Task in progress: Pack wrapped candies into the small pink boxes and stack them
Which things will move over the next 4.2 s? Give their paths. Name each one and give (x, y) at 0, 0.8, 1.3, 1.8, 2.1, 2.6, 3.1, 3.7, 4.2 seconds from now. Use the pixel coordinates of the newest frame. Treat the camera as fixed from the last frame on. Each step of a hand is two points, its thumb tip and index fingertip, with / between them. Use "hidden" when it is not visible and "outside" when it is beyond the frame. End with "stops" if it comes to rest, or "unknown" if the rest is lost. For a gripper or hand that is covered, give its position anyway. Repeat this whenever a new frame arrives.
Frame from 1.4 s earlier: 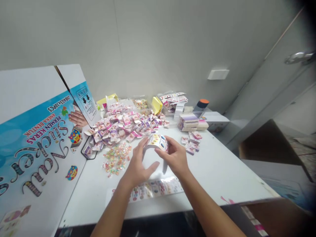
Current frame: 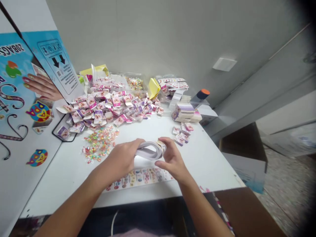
folded stack of nail sticker strips: (150, 150) (149, 151) (139, 153) (139, 153) (140, 149) (142, 144) (138, 146) (135, 144) (137, 145)
V-shaped stack of nail sticker strips: (157, 151) (156, 153) (152, 154) (152, 153) (152, 150) (153, 149) (150, 150) (151, 150) (153, 152)
left hand: (132, 155)/(147, 146) (140, 157)/(146, 148) (126, 161)/(128, 144) (131, 161)/(133, 143) (140, 163)/(140, 152) (151, 160)/(154, 158) (149, 157)/(155, 157) (156, 162)/(159, 154) (121, 144)/(122, 134)
right hand: (157, 163)/(160, 140) (153, 158)/(152, 148) (153, 159)/(152, 148) (148, 162)/(152, 150) (148, 161)/(150, 143) (151, 158)/(151, 147) (154, 155)/(154, 154) (153, 157)/(151, 151) (150, 161)/(151, 143)

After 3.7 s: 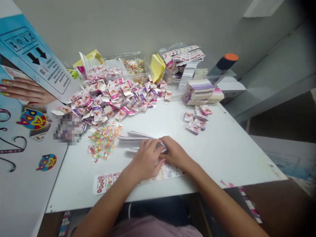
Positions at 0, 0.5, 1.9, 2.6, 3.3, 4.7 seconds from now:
folded stack of nail sticker strips: (138, 140) (141, 141) (66, 174) (52, 211) (125, 214) (234, 164)
left hand: (164, 159)/(166, 150) (123, 142)/(122, 131) (35, 158)/(27, 156) outside outside/(129, 204) (210, 161)/(212, 166)
right hand: (161, 152)/(157, 146) (157, 157)/(157, 137) (110, 186)/(99, 154) outside/(69, 219) outside/(124, 234) (244, 179)/(254, 169)

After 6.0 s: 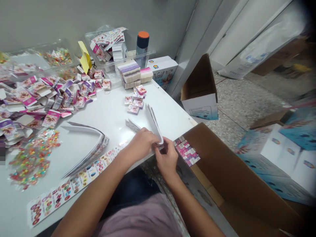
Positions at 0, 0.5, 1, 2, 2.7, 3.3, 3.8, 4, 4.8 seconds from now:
folded stack of nail sticker strips: (155, 130) (145, 127) (142, 128) (149, 140) (57, 159) (88, 142) (104, 135) (107, 135) (94, 141)
V-shaped stack of nail sticker strips: (101, 142) (101, 142) (101, 142) (101, 142) (101, 142) (103, 143) (114, 135) (116, 135) (103, 140)
left hand: (152, 142)/(158, 147) (155, 141)/(159, 144) (155, 139)/(159, 140) (131, 136)/(137, 134) (47, 162)/(58, 159) (77, 148)/(81, 150) (99, 138)/(102, 141) (102, 137)/(106, 140) (85, 149)/(78, 136)
right hand: (156, 145)/(161, 138) (156, 143)/(158, 137) (157, 142)/(156, 140) (158, 145)/(159, 141) (62, 160)/(47, 156) (102, 152)/(94, 130) (107, 140)/(105, 133) (109, 138)/(109, 134) (113, 140)/(107, 138)

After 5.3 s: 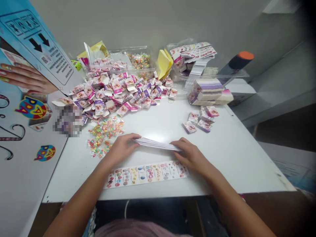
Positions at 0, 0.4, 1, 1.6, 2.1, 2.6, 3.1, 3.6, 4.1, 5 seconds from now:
folded stack of nail sticker strips: (156, 144) (158, 146) (164, 146) (167, 147) (166, 147) (167, 146) (172, 143) (181, 179) (112, 157) (75, 179)
long flat stack of nail sticker strips: (144, 174) (144, 174) (144, 174) (144, 174) (144, 174) (144, 174) (144, 174) (144, 174) (141, 170) (167, 196)
V-shaped stack of nail sticker strips: (157, 145) (161, 145) (166, 145) (169, 146) (168, 146) (168, 145) (174, 144) (183, 176) (115, 155) (77, 178)
left hand: (140, 144)/(142, 139) (152, 150)/(152, 130) (163, 148)/(162, 138) (159, 150)/(164, 146) (152, 148)/(158, 145) (154, 147)/(158, 144) (155, 147)/(155, 146) (147, 175)/(158, 171) (95, 170)/(97, 168) (59, 190)/(64, 187)
right hand: (176, 152)/(169, 145) (175, 150)/(169, 145) (172, 151)/(169, 143) (177, 151)/(171, 146) (180, 153)/(177, 151) (173, 140)/(178, 148) (207, 135)/(186, 138) (268, 165)/(211, 170) (139, 191)/(145, 161) (182, 202)/(164, 191)

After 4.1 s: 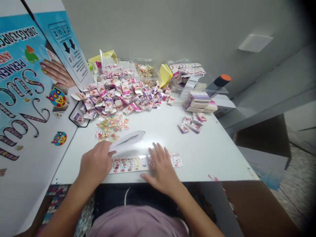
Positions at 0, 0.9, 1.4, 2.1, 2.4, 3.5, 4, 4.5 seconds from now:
folded stack of nail sticker strips: (124, 142) (85, 163) (88, 163) (89, 158) (85, 161) stops
long flat stack of nail sticker strips: (141, 163) (160, 189) (178, 163) (182, 166) (187, 169) (151, 181) (148, 183) (166, 164)
V-shaped stack of nail sticker strips: (125, 142) (86, 163) (89, 163) (90, 158) (85, 161) stops
left hand: (109, 151)/(110, 150) (72, 170)/(74, 169) (78, 167)/(81, 157) (88, 160)/(86, 153) unknown
right hand: (144, 172)/(149, 149) (177, 184)/(163, 176) (183, 165)/(181, 164) (187, 162)/(184, 166) (186, 170)/(182, 169) (154, 202)/(148, 195) (151, 195)/(142, 181) (169, 175)/(167, 163)

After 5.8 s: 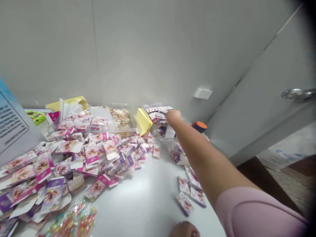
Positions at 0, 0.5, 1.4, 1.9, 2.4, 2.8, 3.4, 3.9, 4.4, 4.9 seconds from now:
long flat stack of nail sticker strips: (168, 122) (171, 117) (175, 128) stops
right hand: (166, 119)/(168, 116) (163, 124)/(164, 120) outside outside outside outside unknown

